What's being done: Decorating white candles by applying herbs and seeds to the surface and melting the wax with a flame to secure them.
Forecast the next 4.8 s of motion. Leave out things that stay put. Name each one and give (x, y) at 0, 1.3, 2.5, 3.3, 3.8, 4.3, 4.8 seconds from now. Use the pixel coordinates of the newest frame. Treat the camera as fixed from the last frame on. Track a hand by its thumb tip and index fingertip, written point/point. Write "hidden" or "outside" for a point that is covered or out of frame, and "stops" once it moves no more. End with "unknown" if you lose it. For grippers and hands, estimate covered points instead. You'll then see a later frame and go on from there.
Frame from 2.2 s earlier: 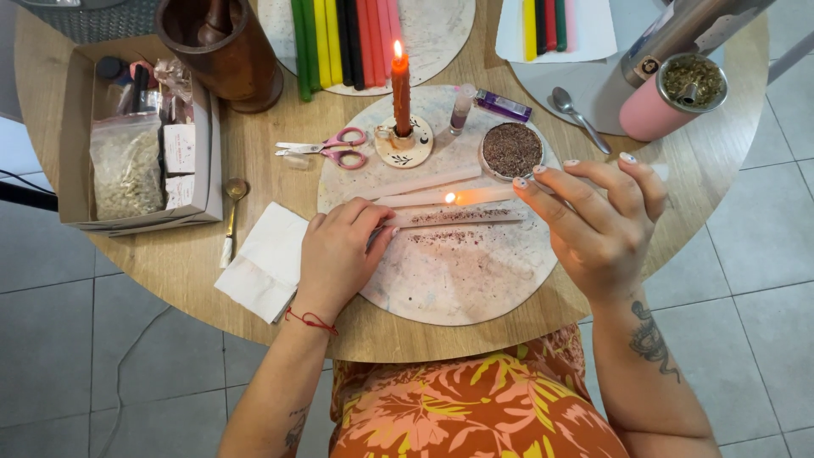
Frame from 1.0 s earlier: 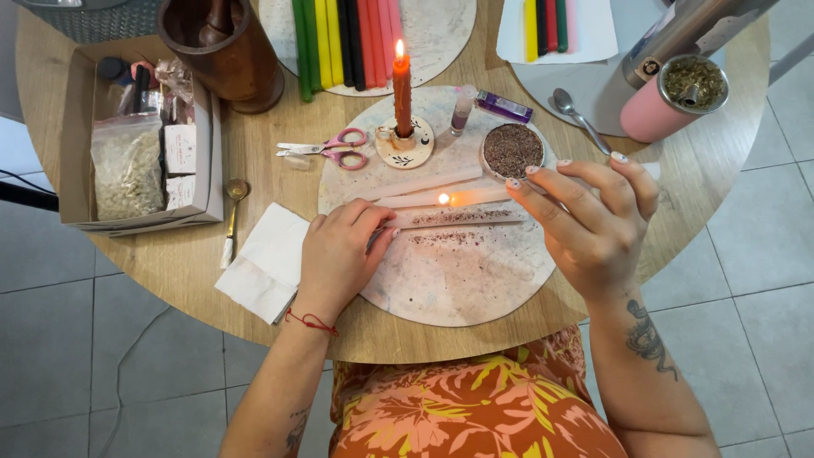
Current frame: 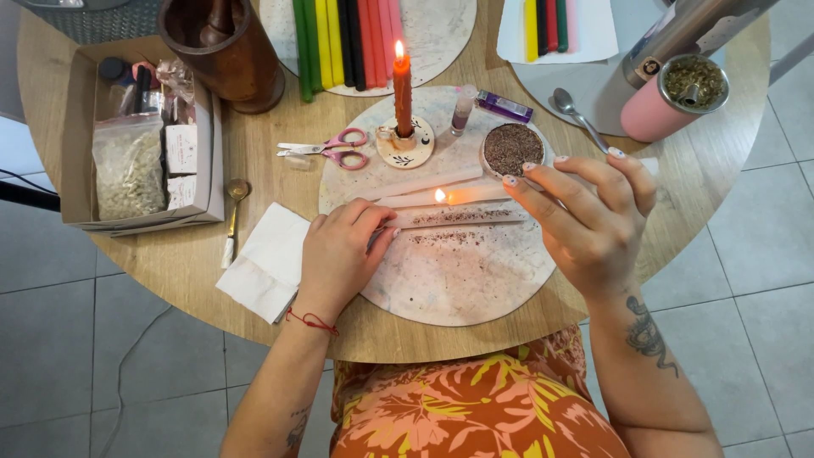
lit white taper candle: (551, 182) (548, 183) (543, 181) (538, 180) (530, 183) stops
right hand: (545, 173)/(509, 183) (540, 172)/(507, 185) (529, 170)/(500, 183) (528, 170)/(497, 183) (516, 184)/(492, 195) (512, 185)/(493, 199) (508, 183)/(495, 198)

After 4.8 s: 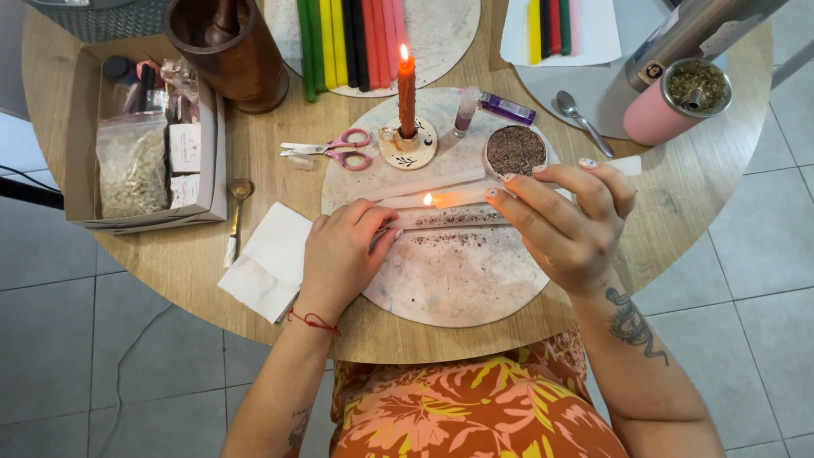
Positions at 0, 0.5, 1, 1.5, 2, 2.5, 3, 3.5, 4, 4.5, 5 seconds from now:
lit white taper candle: (535, 184) (535, 186) (532, 186) (531, 184) (528, 181) (525, 181) (522, 181) stops
right hand: (512, 185)/(499, 200) (512, 186)/(495, 202) (513, 185)/(494, 204) (509, 185)/(491, 200) (504, 183)/(488, 196) (504, 183)/(485, 197) (497, 183)/(482, 199) stops

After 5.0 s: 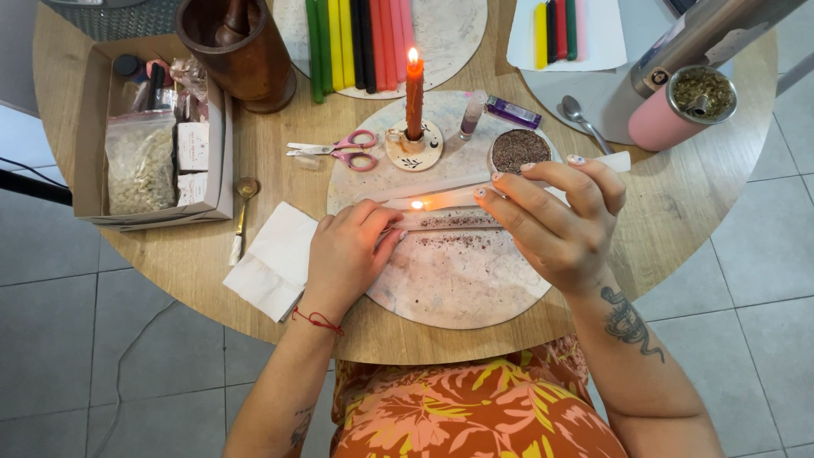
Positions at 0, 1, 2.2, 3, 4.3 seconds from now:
lit white taper candle: (525, 183) (517, 182) (551, 184) (558, 185) (563, 188)
right hand: (503, 185)/(484, 199) (498, 183)/(479, 198) (537, 187)/(507, 196) (542, 184)/(515, 198) (552, 184)/(518, 197)

